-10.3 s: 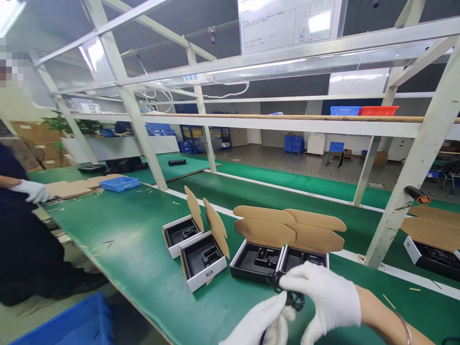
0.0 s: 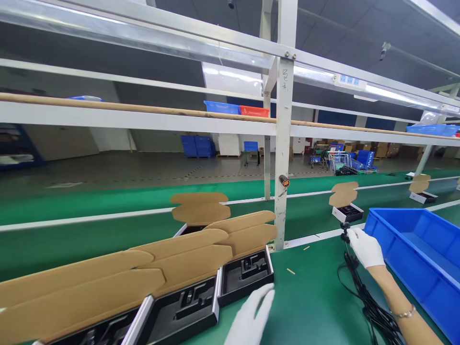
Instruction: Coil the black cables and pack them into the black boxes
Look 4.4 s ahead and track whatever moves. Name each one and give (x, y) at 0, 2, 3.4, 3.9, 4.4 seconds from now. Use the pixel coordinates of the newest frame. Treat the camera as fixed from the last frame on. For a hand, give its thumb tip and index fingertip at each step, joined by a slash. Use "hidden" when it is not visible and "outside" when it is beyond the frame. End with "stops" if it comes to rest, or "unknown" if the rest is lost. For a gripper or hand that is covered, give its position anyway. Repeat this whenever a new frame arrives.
black cable with round puck: (352, 264) (259, 297) (245, 296) (208, 332) (243, 272)
left hand: (267, 307)/(275, 290) (254, 280)/(260, 266) unknown
right hand: (352, 233)/(350, 236) (264, 296)/(252, 288) (265, 270)/(253, 261) (249, 278)/(251, 274) (249, 268)/(239, 250)

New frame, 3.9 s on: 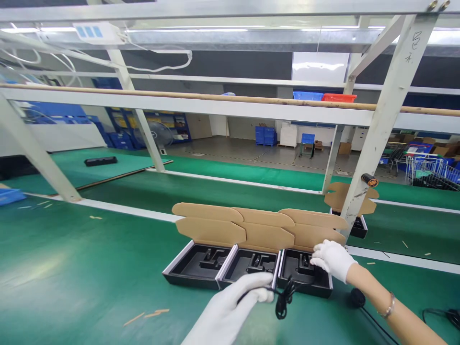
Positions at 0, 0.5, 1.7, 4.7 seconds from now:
black cable with round puck: (286, 295) (319, 260) hidden (314, 272)
black cable with round puck: (365, 310) (365, 310) (371, 297) (190, 320)
left hand: (259, 290)/(270, 286) (320, 245)/(325, 262) (343, 274)/(339, 256) (203, 339)/(214, 302)
right hand: (313, 264)/(313, 262) (322, 257)/(312, 237) (368, 292)/(365, 316) (228, 321)/(223, 264)

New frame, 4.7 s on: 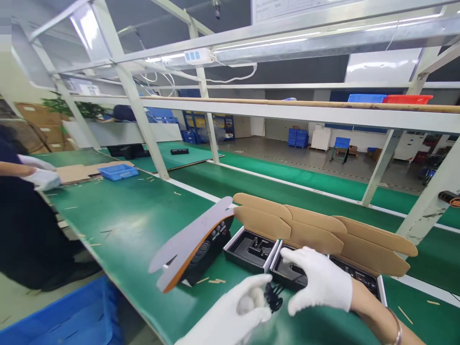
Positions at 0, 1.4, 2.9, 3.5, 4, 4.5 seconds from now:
black box with open cardboard lid: (289, 268) (289, 268) hidden (361, 281) stops
black cable with round puck: (273, 296) (334, 271) (435, 303) stops
black cable with round puck: outside outside outside (428, 344) (376, 305) (373, 326)
round orange and black sticker: hidden hidden hidden hidden (459, 197) (387, 321)
left hand: (268, 316)/(270, 286) (299, 295)/(299, 279) unknown
right hand: (286, 308)/(278, 253) (305, 273)/(312, 273) outside (433, 322)/(427, 305) (449, 204)/(450, 201) (383, 331)/(374, 320)

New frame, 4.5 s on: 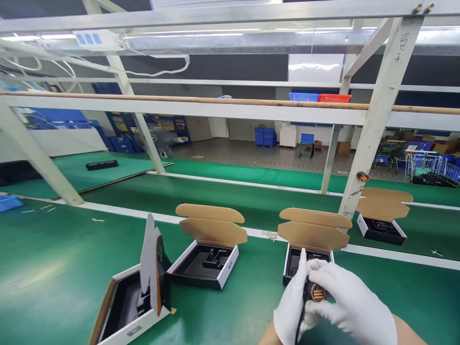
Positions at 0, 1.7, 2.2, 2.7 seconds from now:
black cable with round puck: (308, 302) (293, 309) (304, 292) (319, 261)
right hand: (313, 304)/(306, 296) (334, 264)/(331, 254) (302, 311)/(294, 274) (330, 262)/(319, 247)

